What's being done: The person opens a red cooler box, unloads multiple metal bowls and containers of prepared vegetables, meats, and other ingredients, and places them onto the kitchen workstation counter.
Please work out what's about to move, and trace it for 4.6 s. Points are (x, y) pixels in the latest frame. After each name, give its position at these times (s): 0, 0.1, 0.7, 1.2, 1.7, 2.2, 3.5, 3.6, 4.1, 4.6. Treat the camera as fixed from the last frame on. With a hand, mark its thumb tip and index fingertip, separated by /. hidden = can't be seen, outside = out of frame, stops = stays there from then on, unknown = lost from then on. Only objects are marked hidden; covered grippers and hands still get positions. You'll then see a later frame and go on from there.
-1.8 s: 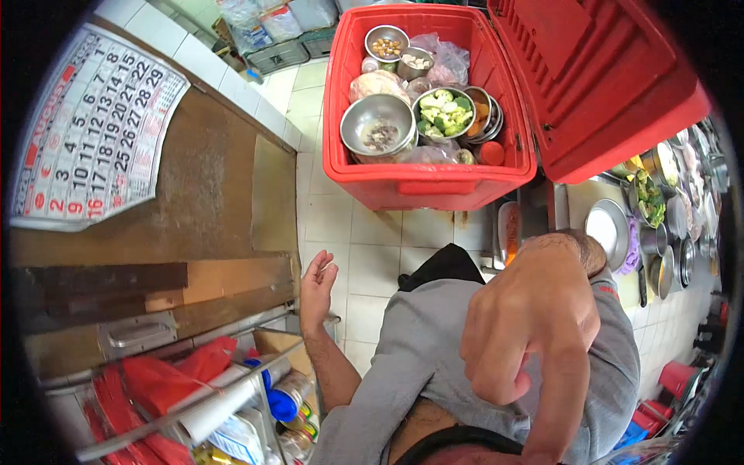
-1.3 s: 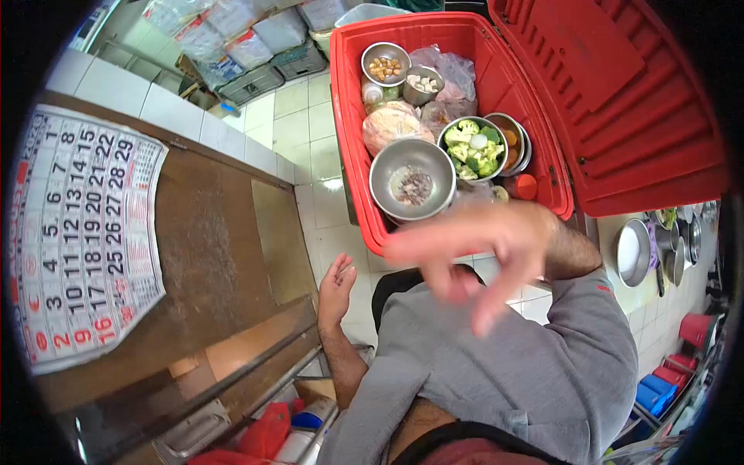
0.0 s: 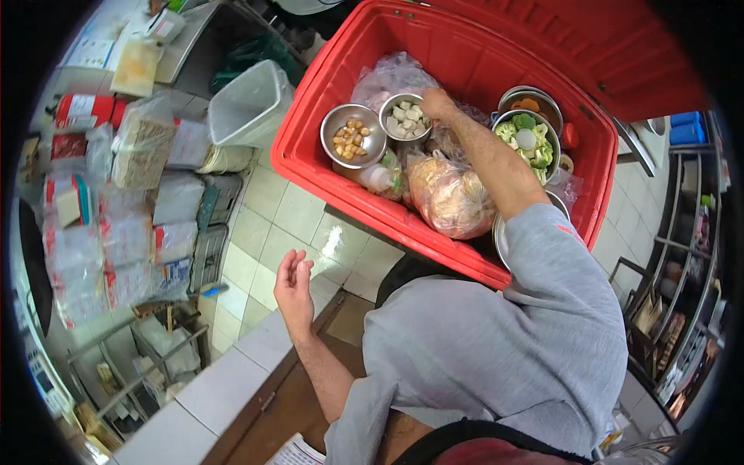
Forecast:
steel cup of white mushroom pieces: (406, 119) (408, 107) (293, 137) (244, 161) (260, 162) (259, 158) (258, 159) (258, 159) (260, 154) (263, 154)
small steel bowl of golden-brown pieces: (352, 136) (352, 136) (352, 136) (377, 117) (424, 86) stops
squeeze bottle of pale yellow liquid: (370, 176) (370, 176) (370, 176) (370, 176) (370, 176) (358, 170) (467, 105) (464, 108) (475, 93) (475, 93)
left hand: (303, 264)/(294, 252) (298, 230)/(291, 216) (275, 146)/(280, 128) (224, 166)/(232, 152) (240, 165)/(248, 151) (239, 161)/(249, 147) (241, 164)/(249, 151) (241, 165)/(249, 151) (240, 161)/(250, 148) (246, 163)/(251, 149)
right hand: (423, 104)/(425, 104) (423, 90)/(423, 87) (320, 95)/(325, 97) (406, 113)/(408, 104) (436, 100)/(441, 103) (371, 189)/(367, 155) (469, 89)/(473, 82) (464, 82)/(466, 79) (558, 129)/(561, 122) (558, 154)/(557, 141)

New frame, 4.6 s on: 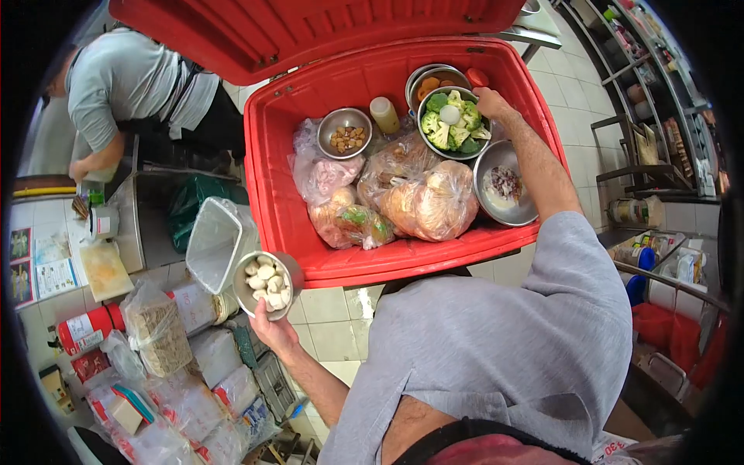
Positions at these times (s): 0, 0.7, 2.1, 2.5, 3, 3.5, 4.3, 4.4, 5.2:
steel cup of white mushroom pieces: (266, 284) (327, 231) (314, 231) stops
steel bowl of broccoli with a small white cup: (453, 122) (456, 119) (535, 111) (576, 148) (594, 220) (591, 245) (601, 241) (606, 238) (614, 218)
stack of steel bowls with carrot slices: (434, 83) (434, 83) (440, 98) (442, 97) (445, 96) (439, 80) (437, 90) stops
left hand: (260, 301)/(254, 286) (328, 225)/(336, 210) (415, 91)/(409, 98) (409, 96)/(417, 102) (413, 101)/(411, 107) (408, 82)/(409, 87) (415, 105)/(412, 105) (415, 103)/(414, 105) (421, 97)/(422, 98)
right hand: (480, 103)/(471, 93) (485, 108)/(472, 102) (567, 133)/(561, 118) (601, 175)/(598, 157) (609, 253)/(611, 237) (602, 278)/(606, 262) (613, 271)/(616, 255) (619, 266)/(621, 250) (628, 243)/(629, 231)

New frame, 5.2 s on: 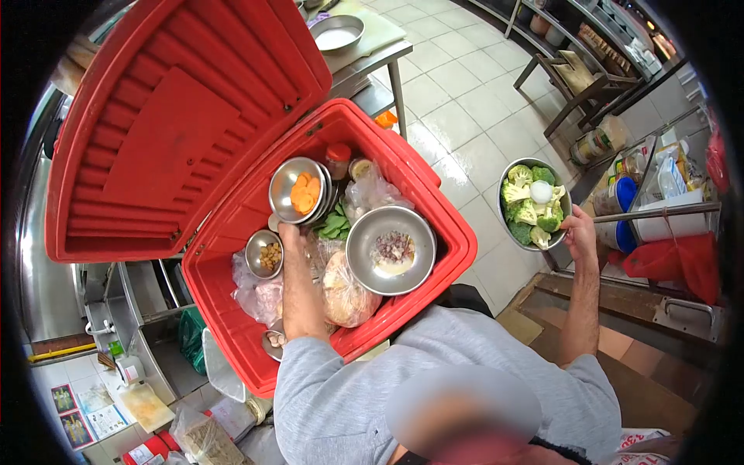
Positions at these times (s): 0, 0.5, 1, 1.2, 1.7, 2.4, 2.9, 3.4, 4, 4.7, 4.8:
steel bowl of broccoli with a small white cup: (534, 205) (557, 154) (550, 108) (536, 83) (492, 17) outside outside outside (237, 21) (248, 6) (253, 4)
stack of steel bowls with carrot slices: (300, 191) (266, 193) (364, 84) (377, 38) outside (251, 3) (252, 22) (252, 29) (257, 28) stops
round translucent plastic lid: hidden hidden hidden hidden (251, 26) (251, 26) (251, 26) (251, 26) (251, 26) (240, 34) (237, 40)
left hand: (292, 206)/(294, 205) (261, 210)/(264, 210) (355, 81)/(356, 81) (370, 29)/(372, 32) outside (255, 1)/(254, 3) (253, 19)/(254, 23) (254, 26)/(254, 30) (261, 25)/(254, 31) (234, 32)/(229, 31) (235, 36)/(229, 38)
right hand: (564, 223)/(560, 207) (588, 165)/(581, 155) (577, 114)/(568, 106) (562, 86)/(552, 80) (512, 18)/(506, 16) outside outside outside (243, 10)/(240, 12) outside outside

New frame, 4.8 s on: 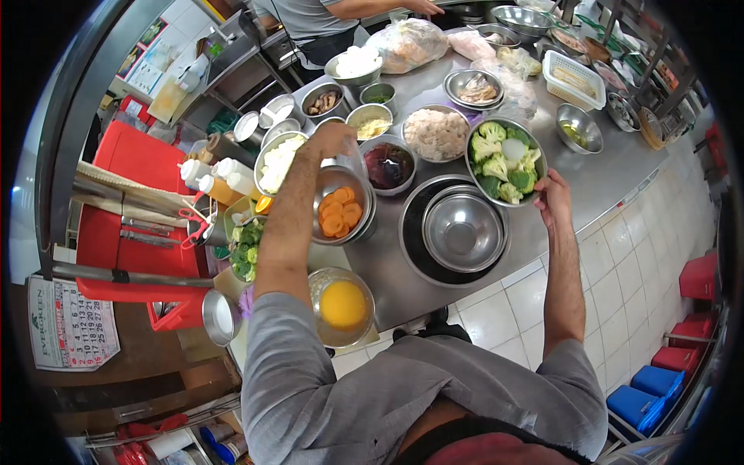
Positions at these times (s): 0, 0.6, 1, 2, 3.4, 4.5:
steel bowl of broccoli with a small white cup: (506, 162) (475, 130) (377, 104) (345, 117) (352, 113) (352, 113)
round translucent plastic lid: (353, 157) (386, 160) (378, 164) stops
left hand: (346, 155)/(355, 139) (398, 144)/(394, 130) (357, 185)/(356, 156) (243, 410)/(238, 404) (355, 408)/(357, 408) (325, 438)/(326, 438)
right hand: (539, 183)/(535, 169) (511, 147)/(507, 134) (409, 105)/(408, 100) (352, 112)/(357, 100) (302, 77)/(306, 68) (152, 389)/(144, 380)

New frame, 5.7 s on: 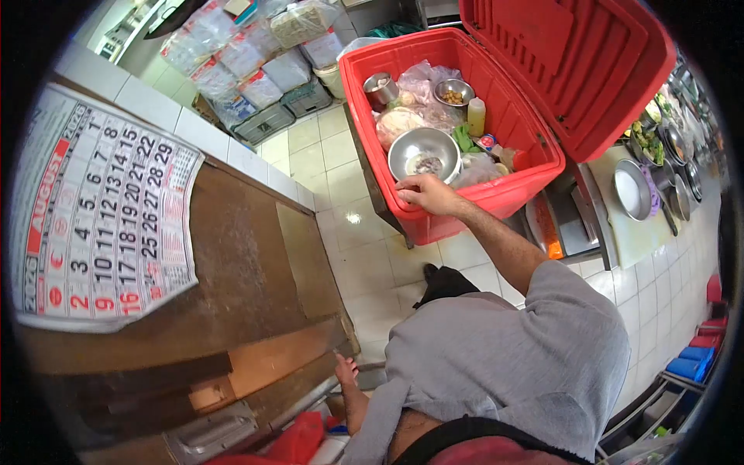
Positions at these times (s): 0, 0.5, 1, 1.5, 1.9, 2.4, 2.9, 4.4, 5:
steel cup of white mushroom pieces: (380, 91) (380, 91) (380, 91) (380, 86) (386, 83) (341, 83) (376, 291) (711, 213) hidden
left hand: (339, 354)/(350, 357) (329, 299)/(331, 303) (279, 211)/(280, 213) (312, 124)/(313, 127) (330, 78)/(333, 78) (351, 87)/(357, 86) (434, 161)/(440, 158) (716, 214)/(711, 210) unknown
right hand: (400, 194)/(398, 189) (339, 123)/(341, 119) (397, 59)/(402, 57) (382, 84)/(393, 89) (396, 80)/(396, 79) (350, 77)/(360, 69) (413, 320)/(436, 304) unknown

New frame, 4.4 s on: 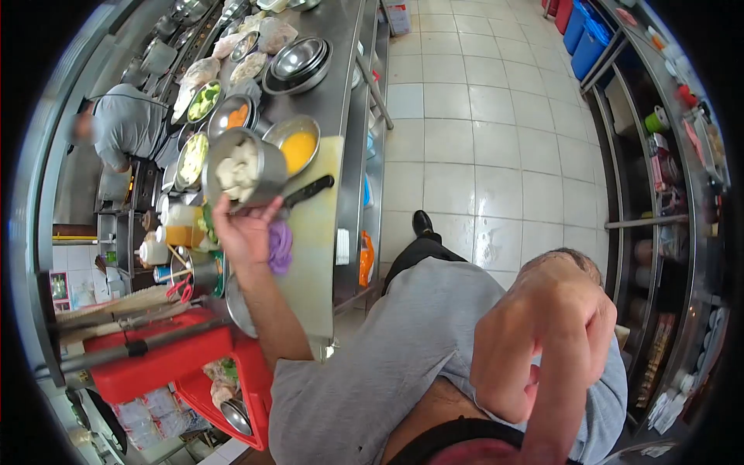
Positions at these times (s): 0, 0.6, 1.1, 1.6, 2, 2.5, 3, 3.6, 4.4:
steel cup of white mushroom pieces: (244, 171) (225, 40) (220, 57) (218, 75) (220, 81) stops
left hand: (222, 197)/(236, 177) (217, 40)/(218, 46) (215, 52)/(215, 59) (215, 73)/(214, 81) (237, 42)/(226, 44) (260, 34)/(252, 34) (267, 3)/(256, 7) (287, 6)/(274, 11) (315, 119)/(325, 130)
right hand: (558, 406)/(499, 446) outside outside (285, 20)/(272, 17) (284, 33)/(269, 32) (287, 19)/(275, 20) outside outside (335, 29)/(333, 41)

